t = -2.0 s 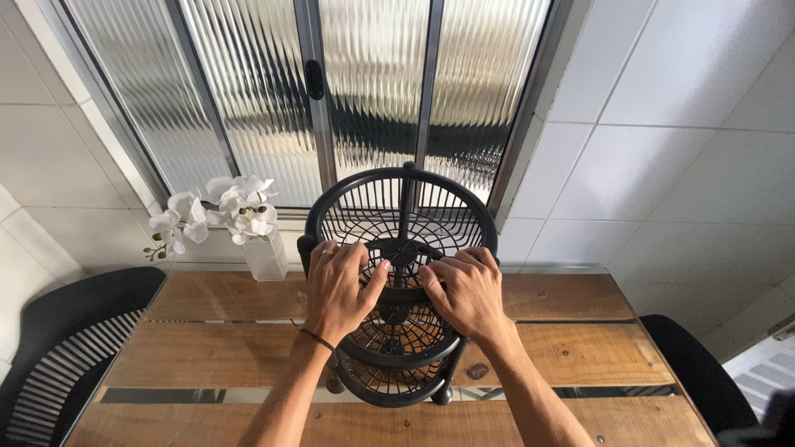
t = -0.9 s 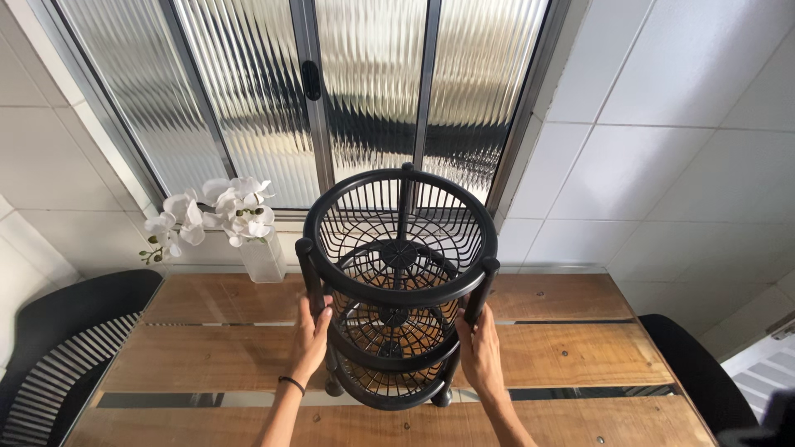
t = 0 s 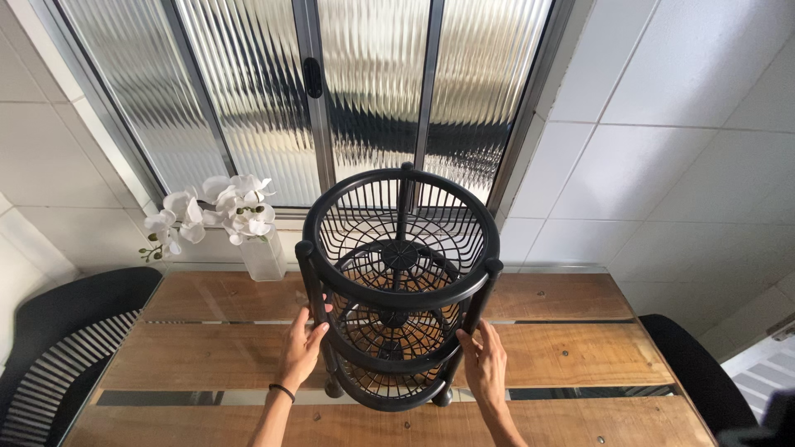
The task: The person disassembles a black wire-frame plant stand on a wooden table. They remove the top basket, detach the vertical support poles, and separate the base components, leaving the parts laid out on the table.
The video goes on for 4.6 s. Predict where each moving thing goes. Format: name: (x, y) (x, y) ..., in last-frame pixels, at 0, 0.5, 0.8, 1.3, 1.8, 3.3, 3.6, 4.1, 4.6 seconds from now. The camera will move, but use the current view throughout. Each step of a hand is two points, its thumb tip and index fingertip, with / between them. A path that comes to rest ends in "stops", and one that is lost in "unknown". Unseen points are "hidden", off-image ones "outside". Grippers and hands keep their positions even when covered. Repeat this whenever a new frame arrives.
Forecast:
black tiered basket stand: (394, 333) (401, 342) (405, 350) (394, 346) (389, 339) (381, 351) (388, 361) (382, 359) (384, 342)
round black basket with capped sockets: (401, 241) (415, 217) (416, 214) (417, 231) (392, 259) (378, 281) (391, 291) (396, 288) (403, 276)
black support pole: (312, 286) (335, 269) (345, 270) (318, 263) hidden (338, 237) (359, 240) (359, 239) (362, 232)
black support pole: (479, 298) (500, 255) (499, 246) (490, 307) (453, 350) (320, 380) (321, 381) (323, 371) (335, 355)
left hand: (326, 324)/(321, 300) (344, 324)/(338, 290) (359, 330)/(352, 293) (326, 309)/(323, 284) (413, 351)/(375, 313) (293, 369)/(311, 377) (298, 364)/(321, 370) (306, 357)/(339, 364) (362, 337)/(359, 332)
right hand: (462, 330)/(464, 318) (486, 298)/(490, 288) (489, 288)/(495, 278) (467, 349)/(474, 339) (435, 381)/(453, 364) (505, 277)/(488, 245) (447, 261)/(420, 221) (392, 238)/(373, 206) (371, 354)/(362, 302)

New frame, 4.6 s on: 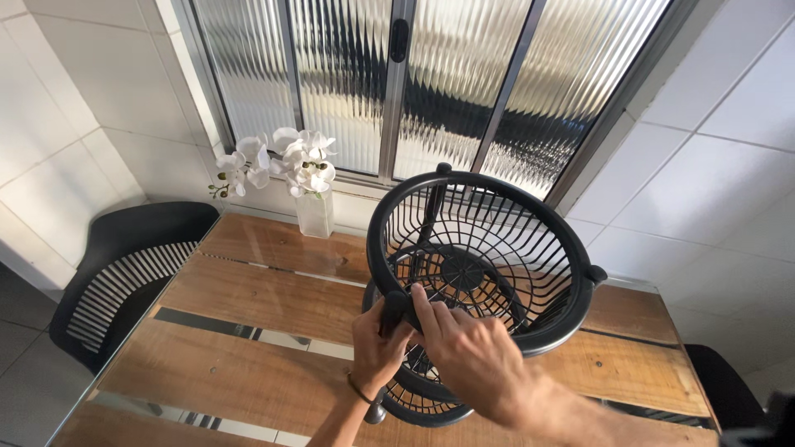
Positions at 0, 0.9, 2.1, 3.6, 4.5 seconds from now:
round black basket with capped sockets: (472, 264) (474, 261) (461, 255) (467, 249) (470, 245)
black support pole: (432, 211) (440, 209) (457, 208) (548, 263) (555, 296)
black support pole: (389, 328) (388, 317) (358, 280) (410, 207) (437, 201)
left hand: (415, 316)/(412, 310) (408, 286)/(398, 293) (378, 265)/(378, 279) (443, 317)/(430, 300) (414, 278)/(404, 281)
right hand: (428, 335)/(427, 282) (437, 325)/(419, 272) (478, 352)/(480, 285) (466, 324)/(466, 295) (444, 301)/(433, 267)

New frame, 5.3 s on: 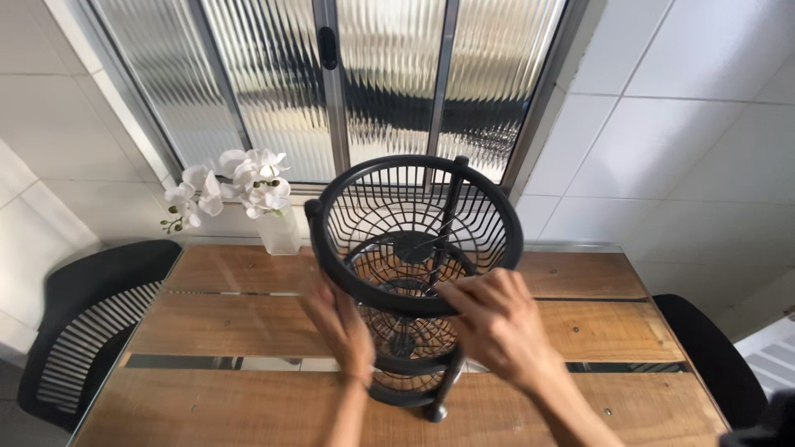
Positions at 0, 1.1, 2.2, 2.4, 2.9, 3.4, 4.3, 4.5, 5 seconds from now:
black tiered basket stand: (405, 320) (407, 318) (408, 320) (409, 315) (406, 322) (397, 311) (359, 288) stops
round black basket with capped sockets: (416, 238) (424, 236) (418, 238) (415, 227) (420, 224) (440, 189) (609, 256) (620, 282) (588, 300)
black support pole: hidden (379, 325) (355, 318) (351, 306) (353, 305) (328, 289) (293, 257) stops
black support pole: (450, 209) (367, 201) (374, 204) (393, 217) (437, 248) (476, 276) (451, 277) stops
left hand: (339, 285)/(336, 285) (396, 301)/(392, 299) (371, 282)/(370, 289) (368, 274)/(367, 275) (381, 281)/(374, 282) (345, 265)/(339, 277) (465, 216)/(493, 188) (513, 242)/(519, 233) (525, 311)/(514, 299)
right hand: (454, 313)/(443, 285) (447, 307)/(429, 288) (415, 308)/(400, 281) (415, 305)/(401, 275) (425, 287)/(406, 272) (488, 243)/(475, 239) (728, 360)/(713, 338) (690, 369)/(683, 356) (657, 350)/(655, 333)

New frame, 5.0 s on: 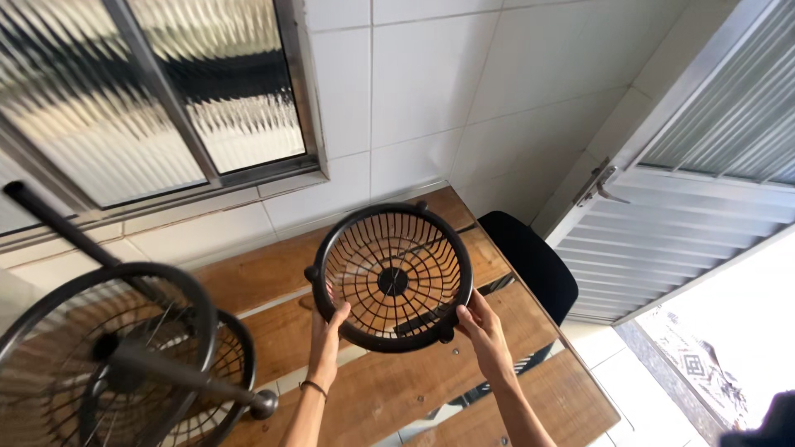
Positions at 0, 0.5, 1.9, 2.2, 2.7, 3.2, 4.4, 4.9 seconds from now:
black tiered basket stand: (124, 360) (124, 360) (124, 360) (124, 360) (203, 352) (223, 355) (236, 347) (234, 352)
round black basket with capped sockets: (393, 279) (396, 256) stops
black support pole: (168, 369) (168, 369) (168, 369) (168, 369) (226, 313) (210, 293) (274, 259) (279, 256)
left hand: (342, 309)/(334, 295) (354, 288)/(351, 278) (273, 421)/(279, 412) outside outside outside outside outside
right hand: (462, 308)/(462, 285) (450, 276)/(450, 267) (311, 372)/(309, 348) (175, 437)/(185, 389) (262, 325)/(261, 300) outside/(137, 442) outside (64, 443)/outside

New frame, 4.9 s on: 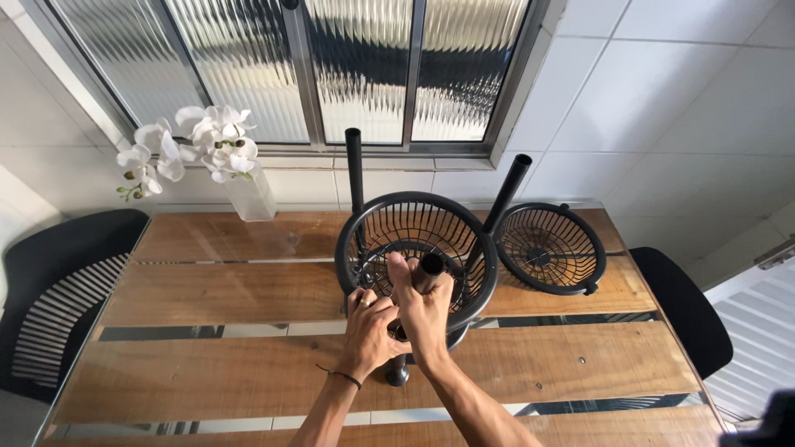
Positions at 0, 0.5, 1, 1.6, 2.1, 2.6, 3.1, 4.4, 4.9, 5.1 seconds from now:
black tiered basket stand: (414, 271) (384, 272) (377, 277) (377, 277) (377, 277) (377, 277) (377, 277) (389, 280) (356, 284) (354, 284)
black support pole: (420, 288) (418, 284) (414, 295) (538, 349) (543, 346) (535, 336) (534, 334) (546, 350) stops
black support pole: (506, 196) (484, 219) (474, 224) (474, 224) (474, 224) (474, 224) (474, 224) (486, 236) (443, 282) (441, 284)
left hand: (410, 340)/(398, 320) (359, 333)/(356, 305) (423, 320)/(427, 305) (542, 405)/(536, 363) (547, 388)/(541, 356) (539, 381)/(528, 349) (541, 378)/(529, 348) (471, 302)/(456, 279) (434, 322)/(422, 303) (427, 318)/(419, 310)
right hand: (394, 256)/(405, 295) (420, 275)/(411, 253) (403, 313)/(415, 273) (534, 368)/(544, 357) (545, 358)/(549, 350) (542, 346)/(546, 338) (540, 344)/(545, 338) (473, 260)/(487, 228) (421, 277)/(424, 275) (420, 273)/(421, 291)

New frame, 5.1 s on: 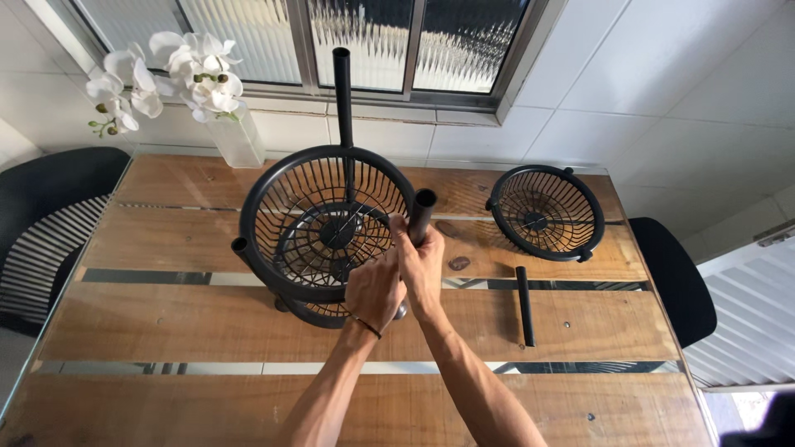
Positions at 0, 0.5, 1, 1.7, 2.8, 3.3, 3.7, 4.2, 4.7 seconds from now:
black support pole: (417, 233) (406, 236) (400, 239) (401, 236) (545, 298) (531, 297) (526, 293) stops
left hand: (404, 270)/(396, 262) (397, 270)/(386, 271) (408, 282)/(379, 281) (393, 283)/(380, 279) (485, 314)/(483, 287) (530, 338)/(521, 303) (532, 328)/(522, 292) (529, 328)/(518, 294) (529, 324)/(512, 290)
right hand: (396, 222)/(397, 241) (384, 220)/(395, 255) (374, 255)/(377, 259) (373, 229)/(379, 255) (529, 324)/(545, 304) (546, 323)/(557, 310) (530, 309)/(538, 299) (529, 307)/(541, 299) (537, 300)/(549, 296)

